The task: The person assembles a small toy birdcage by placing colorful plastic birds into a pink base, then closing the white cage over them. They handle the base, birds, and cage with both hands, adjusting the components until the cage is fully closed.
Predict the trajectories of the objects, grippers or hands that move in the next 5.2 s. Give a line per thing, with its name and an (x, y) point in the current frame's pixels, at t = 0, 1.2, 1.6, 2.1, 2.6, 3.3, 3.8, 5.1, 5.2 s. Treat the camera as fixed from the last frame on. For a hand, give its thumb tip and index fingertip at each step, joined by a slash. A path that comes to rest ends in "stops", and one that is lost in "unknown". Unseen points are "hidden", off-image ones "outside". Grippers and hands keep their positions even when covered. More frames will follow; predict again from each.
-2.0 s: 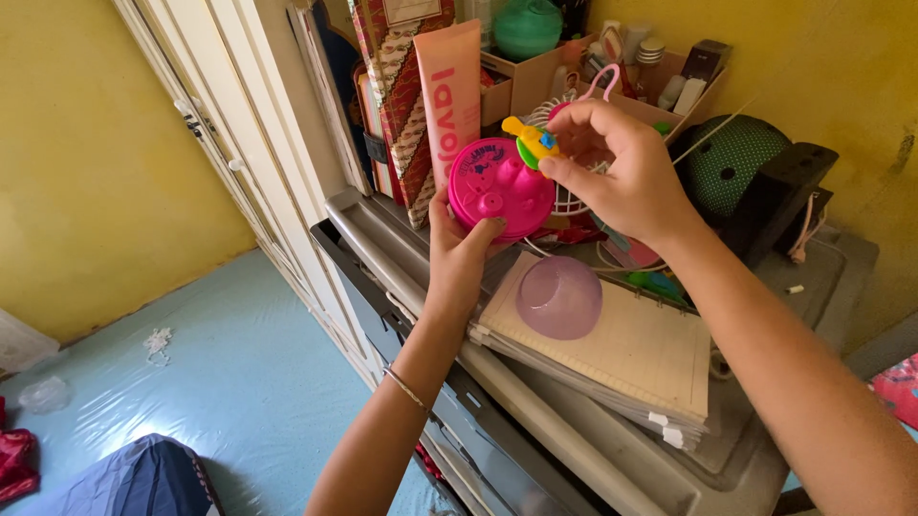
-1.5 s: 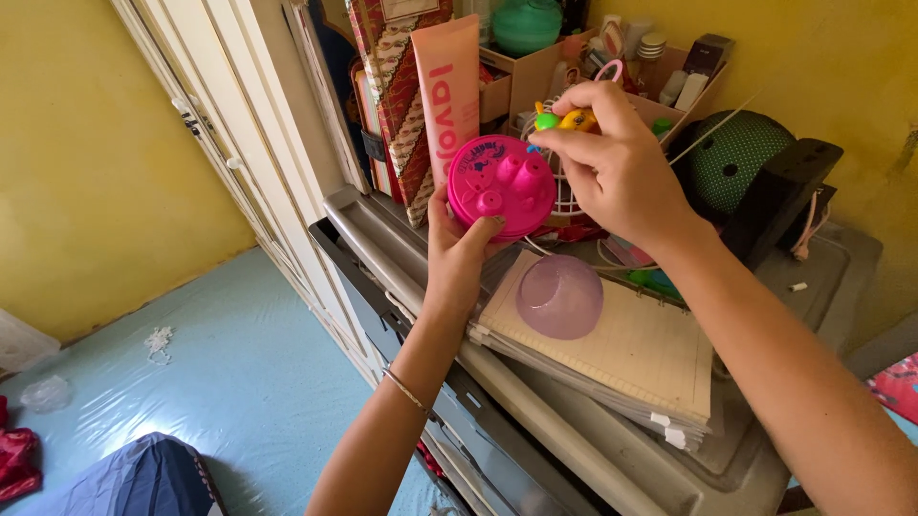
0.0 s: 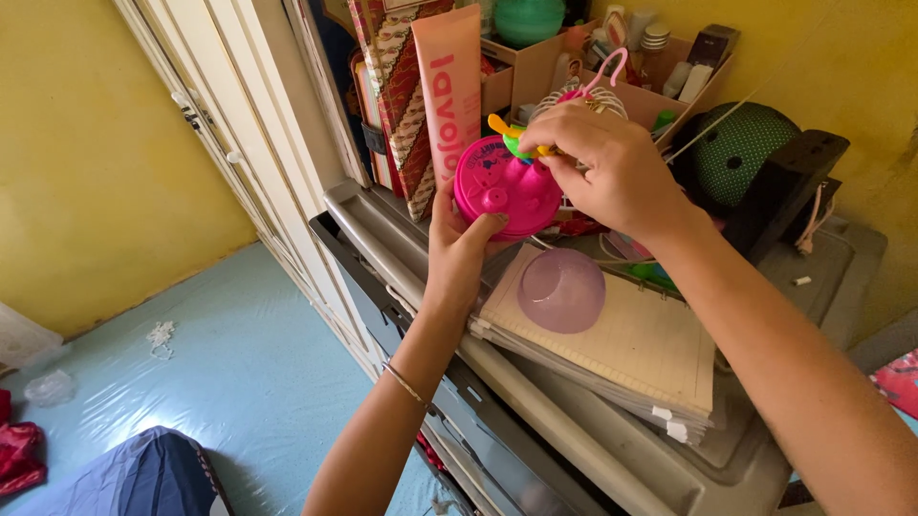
round pink plastic base: (506, 189) (536, 205) (536, 207) (532, 203) (514, 199) (503, 207) (507, 202) (508, 193) (509, 193)
yellow toy bird: (518, 140) (546, 149) (550, 151) (545, 148) (523, 135) (523, 137) (527, 136) (521, 143) (521, 142)
green and blue toy bird: (653, 272) hidden hidden (627, 241) (567, 206) (510, 179) (507, 175) (585, 162) (584, 161)
left hand: (499, 213)/(472, 169) (510, 215)/(518, 182) (512, 217)/(519, 184) (507, 215)/(511, 180) (495, 207)/(500, 182) (489, 208)/(491, 180) (496, 212)/(485, 175) (497, 215)/(477, 172) (497, 216)/(477, 172)
right hand: (539, 153)/(530, 142) (662, 273)/(663, 268) (645, 269)/(619, 244) (645, 251)/(614, 222) (568, 205)/(570, 179) (521, 194)/(534, 160) (522, 193)/(521, 162) (585, 164)/(589, 144) (584, 166)/(590, 148)

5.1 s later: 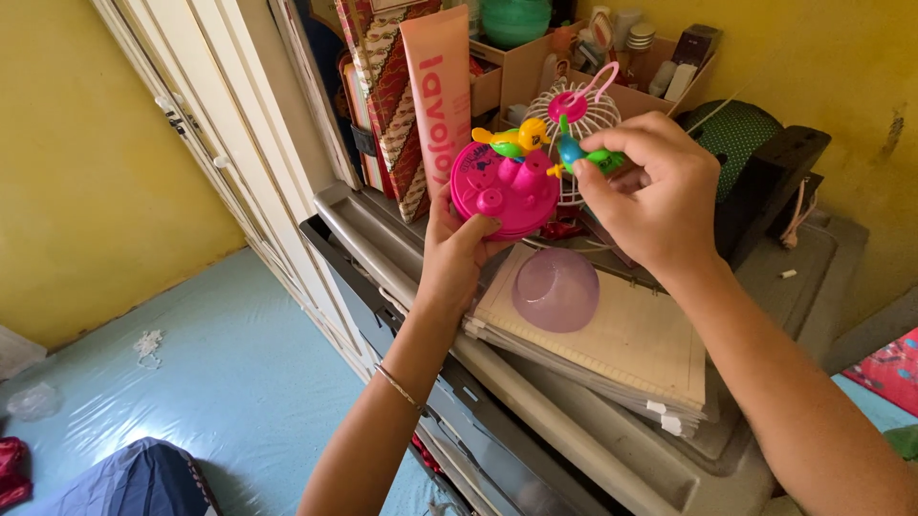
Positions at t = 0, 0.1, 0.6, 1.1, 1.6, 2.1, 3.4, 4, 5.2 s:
round pink plastic base: (503, 191) (504, 190) (497, 195) (497, 197) (490, 203) (492, 201) (508, 198) (506, 199) (507, 207)
green and blue toy bird: (581, 156) (580, 156) (494, 165) (493, 163) (486, 167) (485, 165) (489, 171) (476, 166) (481, 172)
white toy cage with pink hook: (572, 138) (572, 138) (572, 138) (572, 138) (572, 138) (572, 138) (572, 138) (572, 138) (615, 40)
left hand: (493, 212)/(472, 170) (492, 213)/(472, 169) (501, 215)/(481, 173) (505, 222)/(483, 173) (504, 220)/(485, 180) (497, 213)/(483, 177) (499, 215)/(483, 177) (482, 211)/(483, 182) (492, 217)/(488, 191)
right hand: (579, 160)/(584, 140) (579, 162)/(584, 144) (505, 191)/(507, 168) (509, 189)/(505, 167) (499, 191)/(494, 172) (494, 202)/(487, 162) (549, 167)/(545, 130) (576, 319)/(549, 252) (626, 51)/outside

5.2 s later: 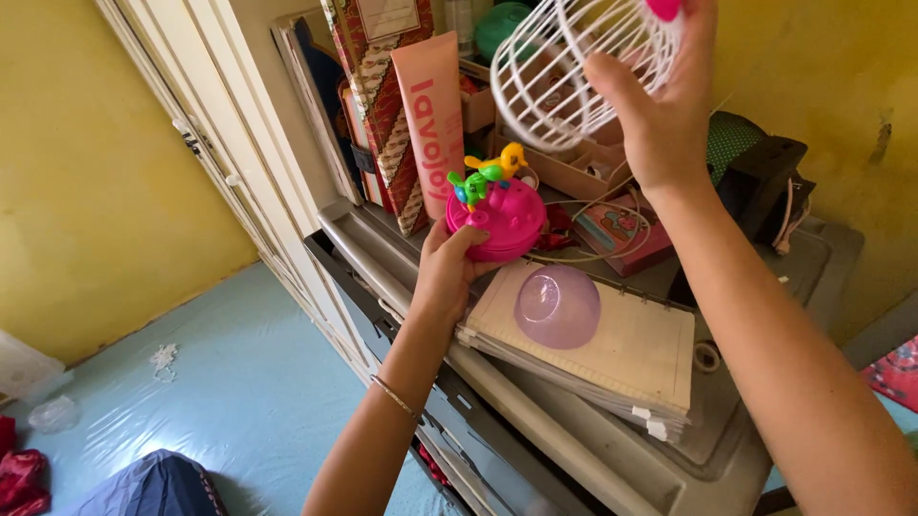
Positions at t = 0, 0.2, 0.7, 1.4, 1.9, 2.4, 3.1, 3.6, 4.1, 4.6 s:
yellow toy bird: (499, 163) (501, 159) (507, 165) (518, 163) (520, 165) (525, 159) (511, 170) (485, 163) (483, 161) (476, 159)
white toy cage with pink hook: (581, 64) (523, 138) (505, 169) (509, 169) (512, 172) (512, 161) (581, 159) stops
left hand: (481, 229)/(479, 204) (471, 225)/(477, 200) (429, 202)/(481, 192) (444, 203)/(477, 190) (452, 206)/(481, 200) (457, 212)/(484, 204) (468, 222)/(466, 207) stops
right hand: (593, 74)/outside (528, 158)/(547, 56) (501, 187)/(525, 100) (497, 181)/(526, 97) (502, 190)/(527, 109) (501, 173)/(535, 94) (556, 143)/(610, 92) (498, 200)/(477, 191) (501, 211)/(486, 188) (485, 219)/(476, 193)

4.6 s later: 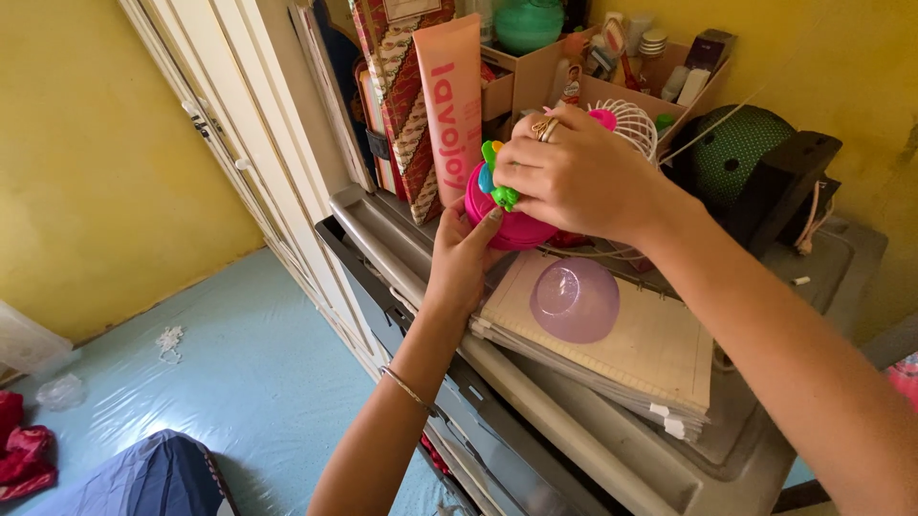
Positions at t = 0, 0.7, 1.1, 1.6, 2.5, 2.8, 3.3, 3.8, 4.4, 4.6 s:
yellow toy bird: (498, 146) (505, 154) (504, 153) (520, 153) (519, 156) (526, 150) (536, 149) (555, 145) stops
green and blue toy bird: (496, 183) (496, 187) (496, 180) (485, 178) (485, 181) (491, 177) (495, 174) (513, 162) (521, 166) (520, 170)
white toy cage with pink hook: (618, 135) (618, 135) (618, 135) (587, 151) (611, 72) (536, 145) (533, 155) (548, 150) stops
left hand: (493, 209)/(486, 194) (494, 210)/(497, 194) (492, 207)/(499, 194) (478, 206)/(485, 190) (477, 210)/(476, 192) (479, 210)/(479, 192) (469, 213)/(487, 187) (465, 194)/(487, 188) (480, 202)/(484, 203) (478, 198)/(490, 194)
right hand: (509, 207)/(501, 180) (503, 205)/(504, 177) (511, 199)/(496, 175) (579, 171)/(559, 107) (619, 90)/(678, 40) (521, 177)/(573, 84) (517, 189)/(572, 97) (548, 164)/(592, 112) (561, 150)/(597, 118) (553, 162)/(589, 120)

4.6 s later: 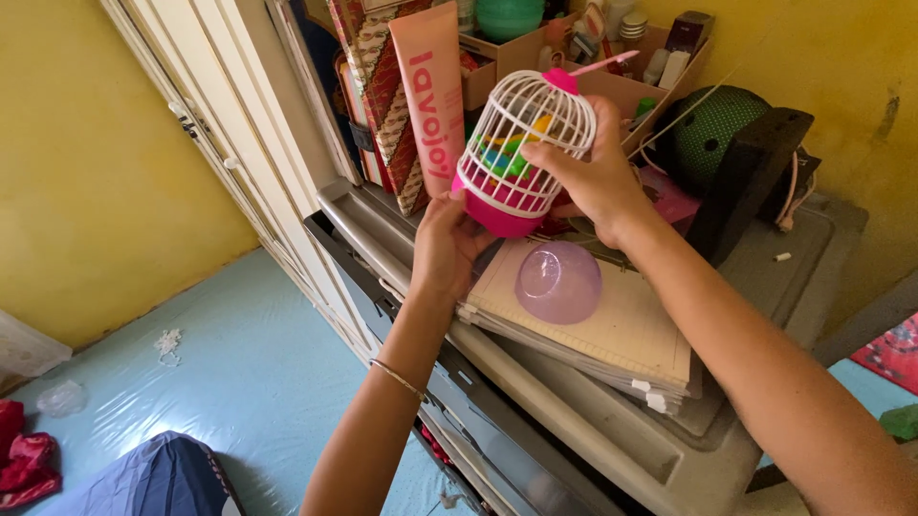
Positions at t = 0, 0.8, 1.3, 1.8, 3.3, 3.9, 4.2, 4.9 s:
round pink plastic base: (502, 199) (514, 198) (547, 168) (432, 202) (365, 237) (361, 230) (367, 229) (365, 240)
yellow toy bird: (528, 135) (530, 113) (566, 63) (417, 105) (343, 159) (337, 147) (343, 144) (340, 157)
green and blue toy bird: (501, 159) (490, 151) (521, 114) (390, 162) (324, 209) (320, 204) (324, 200) (321, 214)
white toy cage with pink hook: (528, 140) (519, 124) (553, 77) (411, 126) (335, 179) (326, 172) (332, 168) (327, 180)
black power bank: (749, 182) (749, 182) (750, 206) (654, 156) (474, 187) (466, 166) stops
translucent purple plastic bowl: (558, 282) (558, 282) (558, 282) (558, 282) (558, 282) (558, 282) (553, 266) (567, 193)
left hand: (460, 188)/(472, 184) (463, 164)/(490, 153) (494, 129)/(513, 110) (362, 190)/(386, 157) (299, 235)/(329, 203) (289, 229)/(326, 196) (293, 228)/(327, 197) (288, 241)/(330, 208)
right hand: (531, 149)/(567, 106) (682, 126)/(711, 84) (688, 203)/(770, 115) (568, 152)/(643, 43) (419, 187)/(464, 100) (540, 263)/(523, 208) (547, 292)/(527, 246) (545, 234)/(538, 153)

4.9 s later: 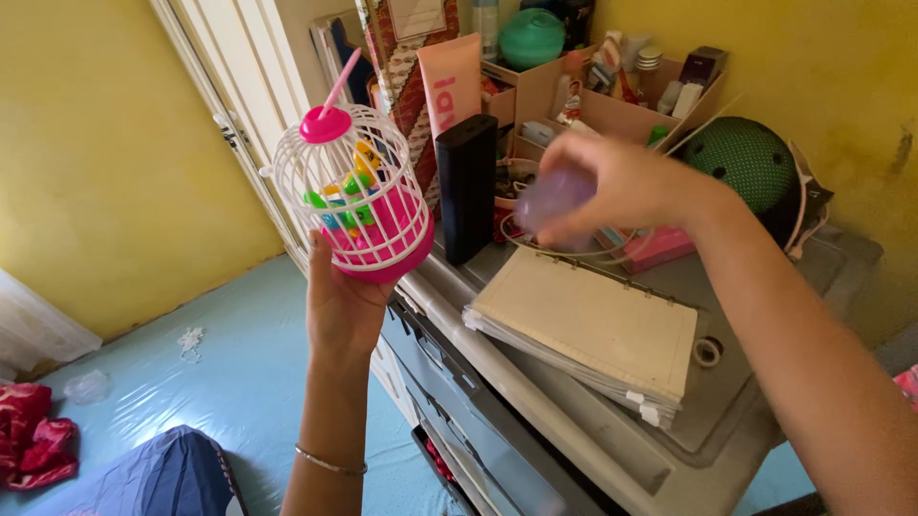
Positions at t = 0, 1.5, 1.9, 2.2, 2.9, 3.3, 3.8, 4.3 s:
round pink plastic base: (379, 239) (507, 199) (491, 215) (479, 213) (502, 195) (547, 125) (560, 102) (552, 121)
yellow toy bird: (361, 165) (513, 122) (495, 130) (481, 130) (513, 104) (576, 12) outside (581, 15)
green and blue toy bird: (341, 214) (478, 157) (457, 171) (444, 171) (469, 150) (523, 64) (540, 43) (531, 67)
white toy cage with pink hook: (349, 183) (497, 132) (475, 145) (461, 146) (490, 121) (552, 31) (572, 10) (562, 32)
translucent purple plastic bowl: (556, 205) (554, 263) stops
green mesh dome with black cloth: (740, 168) (772, 161) (779, 139) stops
white charger with cable: (617, 251) (617, 251) (624, 226) (681, 176) (777, 73) outside outside outside
left hand: (311, 235)/(350, 209) (443, 171)/(484, 153) (420, 197)/(461, 171) (409, 197)/(448, 172) (432, 168)/(477, 147) (489, 74)/(521, 67) (504, 48)/(544, 48) (495, 73)/(533, 66)
right hand: (538, 242)/(538, 170) (734, 209)/(782, 121) (611, 267)/(592, 242) (665, 168)/(653, 166) outside outside outside (681, 2)/outside

